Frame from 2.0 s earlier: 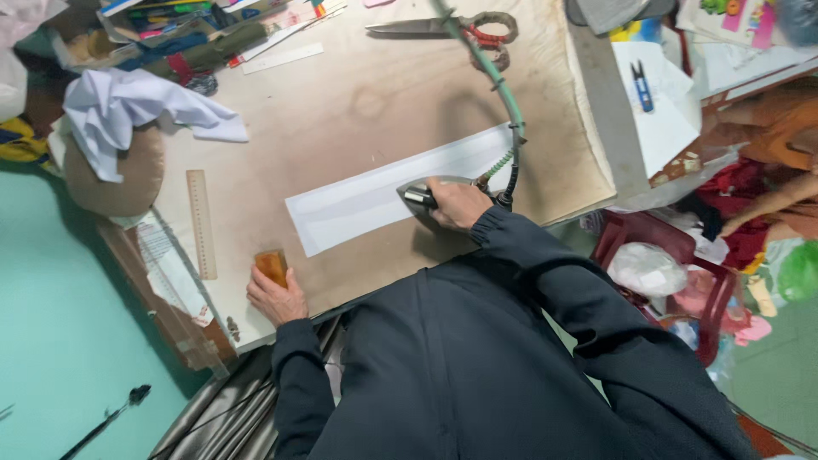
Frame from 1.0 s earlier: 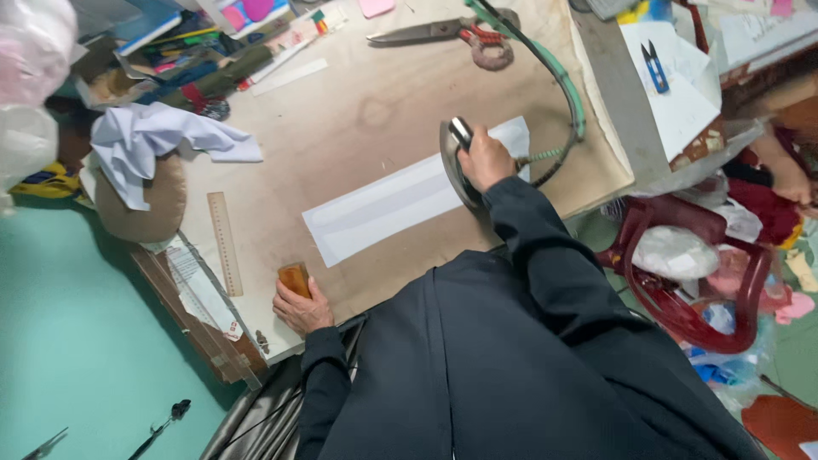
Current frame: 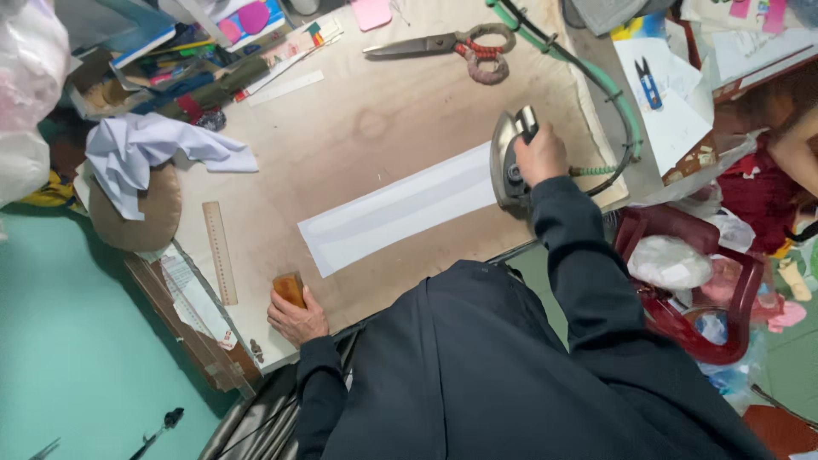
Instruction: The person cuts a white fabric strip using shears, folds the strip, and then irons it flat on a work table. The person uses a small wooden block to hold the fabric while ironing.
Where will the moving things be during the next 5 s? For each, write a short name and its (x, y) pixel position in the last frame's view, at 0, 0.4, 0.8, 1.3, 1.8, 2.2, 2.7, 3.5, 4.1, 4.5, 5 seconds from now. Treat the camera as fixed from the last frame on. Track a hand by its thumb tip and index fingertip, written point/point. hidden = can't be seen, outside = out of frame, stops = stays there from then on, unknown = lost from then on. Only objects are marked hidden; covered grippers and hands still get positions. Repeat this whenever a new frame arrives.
steam iron: (513, 160) (519, 158) (521, 160) (526, 163) (528, 185) (534, 152) (508, 148) (512, 196) (403, 228) (408, 212) (503, 161)
right hand: (525, 138)/(535, 136) (533, 135)/(549, 127) (537, 141)/(546, 138) (544, 139)/(551, 139) (544, 166)/(552, 166) (549, 131)/(555, 128) (509, 144)/(515, 125) (528, 214)/(514, 193) (410, 246)/(394, 227) (409, 227)/(401, 207) (515, 167)/(511, 153)

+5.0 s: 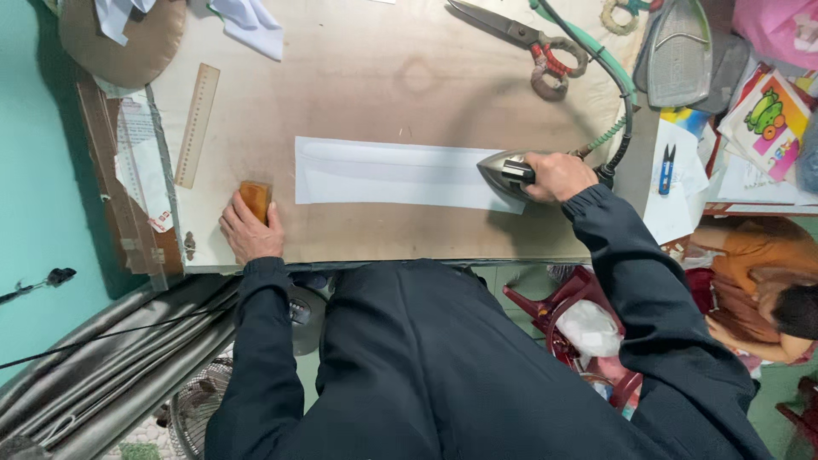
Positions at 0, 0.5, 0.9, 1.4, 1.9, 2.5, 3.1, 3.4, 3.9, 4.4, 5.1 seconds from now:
steam iron: (521, 175) (424, 171) (334, 162) (320, 159) (445, 174) (540, 185) (558, 224) (557, 221) (477, 197) (462, 194) (474, 198)
small wooden block: (256, 201) (260, 203) (265, 203) (263, 202) (362, 162) (478, 161) (524, 165) (501, 125) (287, 136) (276, 133) (264, 132)
left hand: (274, 201)/(236, 190) (278, 208)/(240, 191) (279, 213)/(240, 189) (271, 215)/(245, 193) (354, 170)/(372, 164) (460, 172)/(483, 162) (508, 166)/(530, 166) (481, 141)/(507, 124) (295, 154)/(290, 130) (288, 150)/(275, 127) (277, 143)/(258, 124)
right hand: (529, 186)/(532, 172) (423, 180)/(430, 166) (331, 170)/(336, 155) (311, 165)/(317, 153) (436, 184)/(446, 174) (546, 177)/(554, 178) (562, 223)/(563, 224) (559, 224)/(564, 225) (474, 216)/(478, 193) (464, 213)/(460, 186) (480, 221)/(483, 198)

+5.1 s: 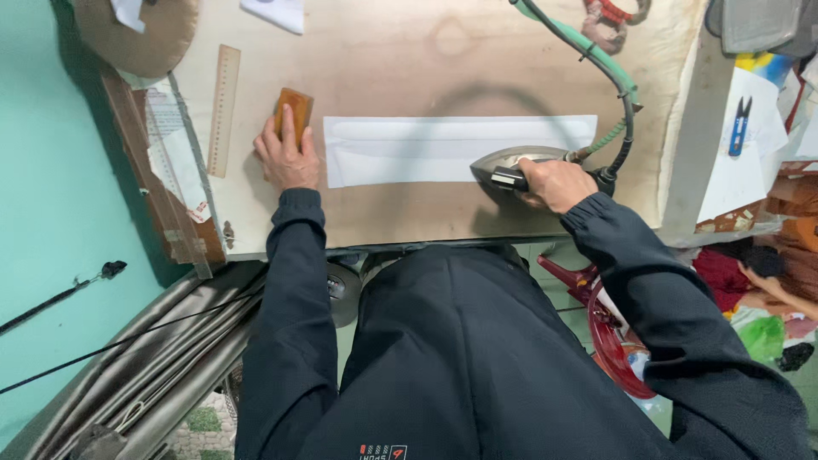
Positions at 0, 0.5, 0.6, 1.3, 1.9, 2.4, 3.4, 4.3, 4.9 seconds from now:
steam iron: (518, 172) (396, 177) (378, 175) (339, 169) (427, 177) (565, 172) (453, 177) (342, 175) (420, 183)
small wooden block: (293, 115) (270, 125) (263, 124) (255, 123) (262, 126) (265, 127) (263, 126) (251, 125) (306, 131)
left hand: (307, 126)/(287, 107) (287, 140)/(263, 119) (279, 139)/(255, 120) (269, 136)/(246, 117) (277, 137)/(251, 119) (281, 138)/(255, 119) (280, 139)/(249, 120) (257, 136)/(237, 122) (321, 155)/(290, 122)
right hand: (524, 197)/(528, 173) (401, 186)/(397, 171) (386, 185)/(381, 172) (343, 175)/(339, 160) (421, 192)/(426, 177) (570, 192)/(578, 172) (459, 201)/(461, 178) (346, 179)/(334, 162) (416, 192)/(419, 182)

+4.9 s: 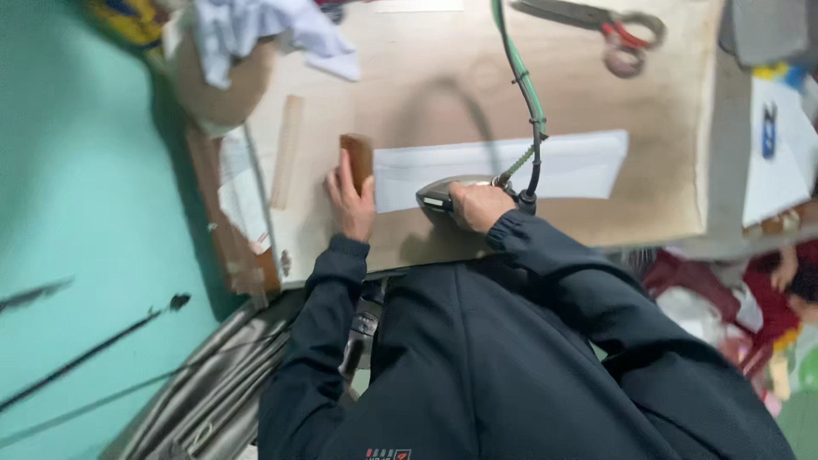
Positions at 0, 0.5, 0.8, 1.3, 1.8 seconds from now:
steam iron: (460, 199) (606, 182) (633, 193) (671, 202) (765, 69)
small wooden block: (357, 158) (454, 188) (543, 187) (621, 169) (625, 198)
left hand: (369, 179)/(343, 151) (434, 204)/(462, 189) (522, 202)/(551, 187) (597, 184)/(633, 170) (613, 207)/(638, 197)
right hand: (458, 208)/(459, 198) (605, 191)/(613, 187) (634, 195)/(644, 192) (675, 198)/(680, 204) (764, 58)/(780, 59)

